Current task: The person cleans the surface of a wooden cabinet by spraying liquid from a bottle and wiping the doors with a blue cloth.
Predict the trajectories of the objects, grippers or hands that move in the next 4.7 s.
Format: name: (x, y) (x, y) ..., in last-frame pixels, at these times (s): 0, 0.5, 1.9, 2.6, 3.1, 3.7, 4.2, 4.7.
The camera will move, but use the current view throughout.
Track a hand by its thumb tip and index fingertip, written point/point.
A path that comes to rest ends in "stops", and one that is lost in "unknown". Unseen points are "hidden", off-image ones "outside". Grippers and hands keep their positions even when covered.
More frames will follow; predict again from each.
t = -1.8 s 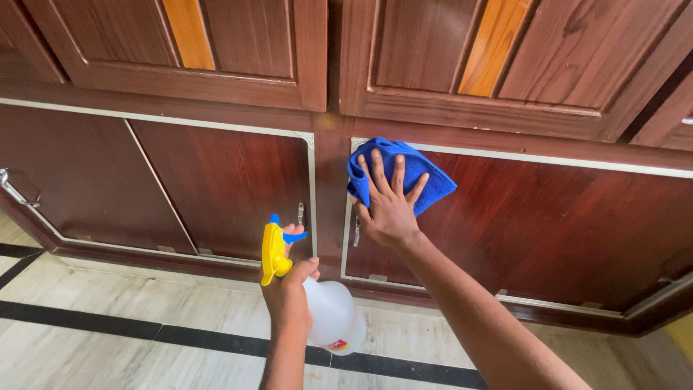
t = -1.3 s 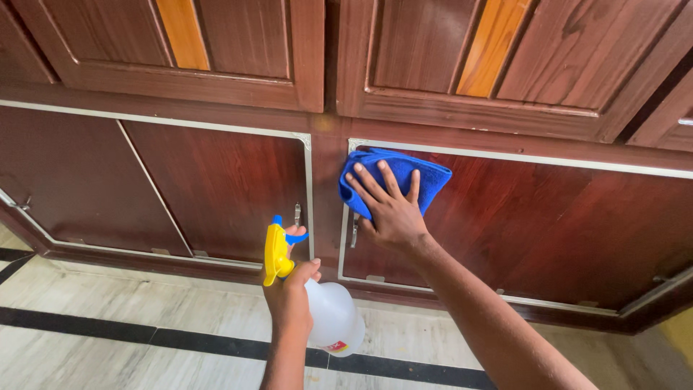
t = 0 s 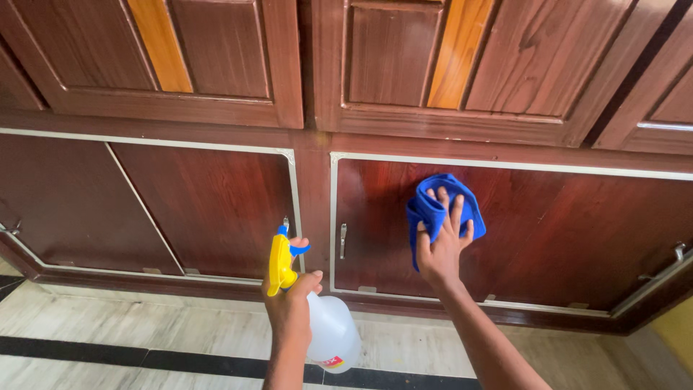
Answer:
blue cloth: (445, 217) (522, 216) (508, 190) (469, 190) (436, 190) (398, 180) (366, 175) (377, 177)
right hand: (423, 227)/(429, 196) (546, 207)/(523, 199) (479, 175)/(524, 156) (433, 177)/(470, 156) (404, 171)/(447, 153) (350, 188)/(371, 149) (324, 202)/(321, 154) (355, 208)/(327, 171)

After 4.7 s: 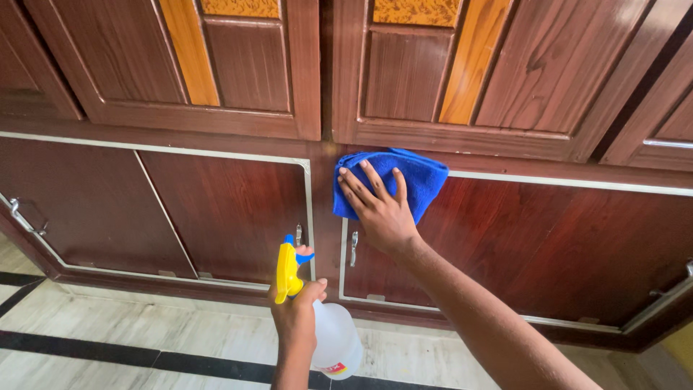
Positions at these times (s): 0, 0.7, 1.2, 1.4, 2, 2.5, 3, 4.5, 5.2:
white spray bottle with yellow trigger head: (324, 322) (341, 315) (347, 316) (351, 319) (356, 349) (368, 349) (375, 349) (350, 347) (357, 346)
blue cloth: (390, 185) (420, 222) (444, 257) (448, 289) (500, 325) (500, 328) (504, 328) (511, 313) (521, 304)
left hand: (319, 283)/(304, 249) (336, 277)/(322, 243) (347, 280)/(333, 244) (353, 283)/(340, 246) (374, 328)/(391, 303) (383, 328)/(400, 304) (392, 332)/(410, 307) (352, 299)/(351, 279) (364, 305)/(364, 279)
right hand: (368, 215)/(342, 178) (402, 248)/(382, 216) (444, 273)/(439, 240) (452, 285)/(445, 259) (516, 323)/(512, 302) (517, 325)/(514, 306) (521, 331)/(514, 302) (545, 309)/(534, 297) (539, 299)/(531, 289)

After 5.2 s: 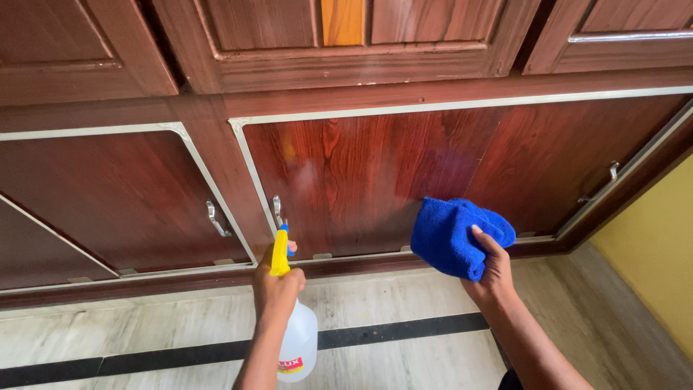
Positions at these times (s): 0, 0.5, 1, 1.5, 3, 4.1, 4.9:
white spray bottle with yellow trigger head: (295, 319) (293, 309) (282, 313) (285, 308) (281, 307) (270, 302) (261, 301)
blue cloth: (459, 236) (475, 233) (466, 219) (453, 202) (421, 198) (385, 198) (361, 177)
left hand: (297, 275)/(293, 247) (289, 272)/(287, 242) (276, 273)/(272, 243) (280, 275)/(275, 240) (273, 275)/(268, 241) (266, 272)/(256, 236) (257, 271)/(246, 234)
right hand: (475, 228)/(468, 219) (502, 219)/(478, 210) (496, 205)/(478, 195) (437, 192)/(484, 186) (378, 212)/(404, 176) (344, 228)/(348, 186) (317, 214)/(316, 165)

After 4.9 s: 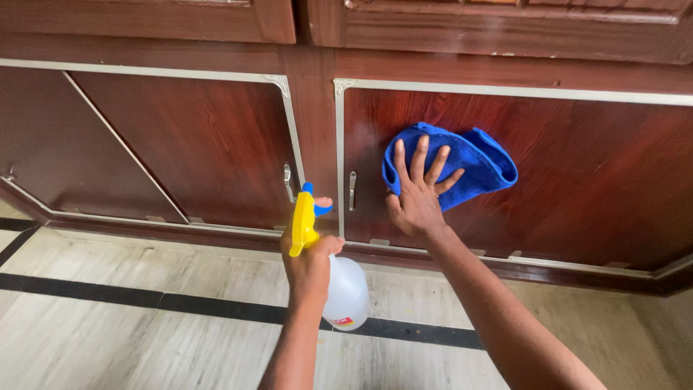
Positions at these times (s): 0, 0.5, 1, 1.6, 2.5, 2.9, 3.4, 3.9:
blue cloth: (448, 167) (434, 153) (412, 163) (413, 187) (405, 198) (404, 196) (407, 194) (400, 202)
left hand: (335, 244)/(329, 204) (334, 242)/(328, 201) (334, 239)/(325, 200) (322, 243)/(314, 203) (336, 243)/(329, 201) stops
right hand: (391, 197)/(402, 146) (377, 189)/(376, 138) (367, 204)/(353, 158) (369, 217)/(361, 181) (368, 242)/(359, 208) (390, 235)/(369, 202) (388, 238)/(368, 195) (389, 246)/(360, 209)

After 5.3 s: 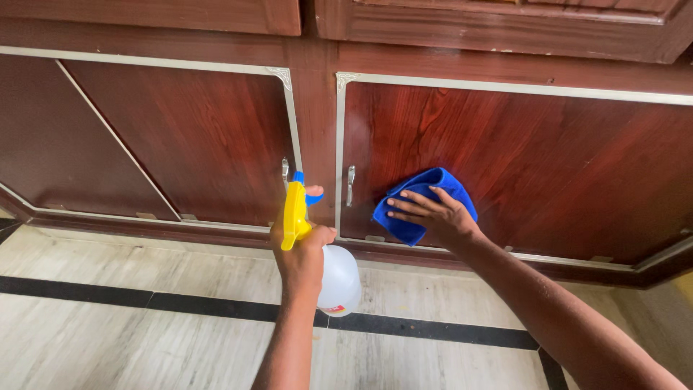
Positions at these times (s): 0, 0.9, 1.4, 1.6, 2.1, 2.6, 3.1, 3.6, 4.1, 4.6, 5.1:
white spray bottle with yellow trigger head: (328, 263) (336, 264) (339, 264) (338, 264) (344, 262) (352, 260) (355, 260) (358, 262) (361, 263) (365, 264) (368, 265)
blue cloth: (426, 206) (454, 208) (475, 210) (479, 210) (489, 212) (500, 215) (501, 215) (517, 215) (532, 216) (518, 219) (508, 228)
left hand: (327, 233)/(320, 192) (335, 235)/(328, 193) (340, 234)/(333, 193) (338, 235)/(332, 193) (343, 232)/(339, 192) (352, 232)/(348, 194) (354, 232)/(351, 193) (359, 235)/(355, 193) (362, 235)/(357, 196) (369, 235)/(364, 197) (368, 238)/(367, 198)
right hand: (419, 235)/(388, 214) (457, 248)/(418, 218) (475, 247)/(437, 217) (473, 253)/(440, 219) (477, 253)/(452, 220) (482, 247)/(464, 217) (480, 246)/(464, 216) (502, 237)/(483, 212) (509, 241)/(507, 207) (487, 226)/(529, 205) (485, 221)/(534, 216)

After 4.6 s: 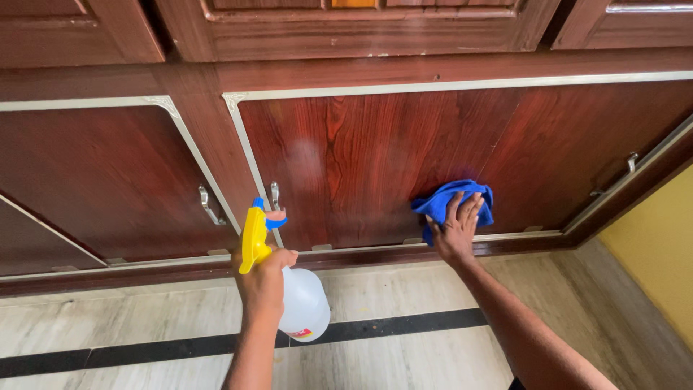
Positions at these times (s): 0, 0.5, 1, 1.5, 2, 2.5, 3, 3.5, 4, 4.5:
white spray bottle with yellow trigger head: (291, 287) (296, 287) (298, 288) (303, 290) (292, 297) (284, 297) (276, 300) (267, 305) (245, 312) (246, 314)
blue cloth: (454, 207) (446, 217) (440, 219) (435, 219) (413, 223) (397, 224) (384, 224) (355, 226) (350, 226) (342, 235)
left hand: (292, 256)/(281, 218) (292, 259)/(285, 218) (295, 258)/(286, 216) (298, 259)/(292, 219) (288, 269)/(280, 225) (278, 270)/(272, 227) (271, 273)/(263, 230) (262, 278)/(253, 234) (239, 286)/(230, 240) (239, 288)/(230, 241)
right hand: (427, 218)/(461, 192) (424, 214)/(468, 202) (426, 208)/(467, 207) (421, 207)/(460, 214) (405, 206)/(438, 220) (390, 209)/(423, 220) (380, 204)/(412, 220) (352, 210)/(349, 220) (344, 206)/(369, 227) (333, 216)/(333, 229)

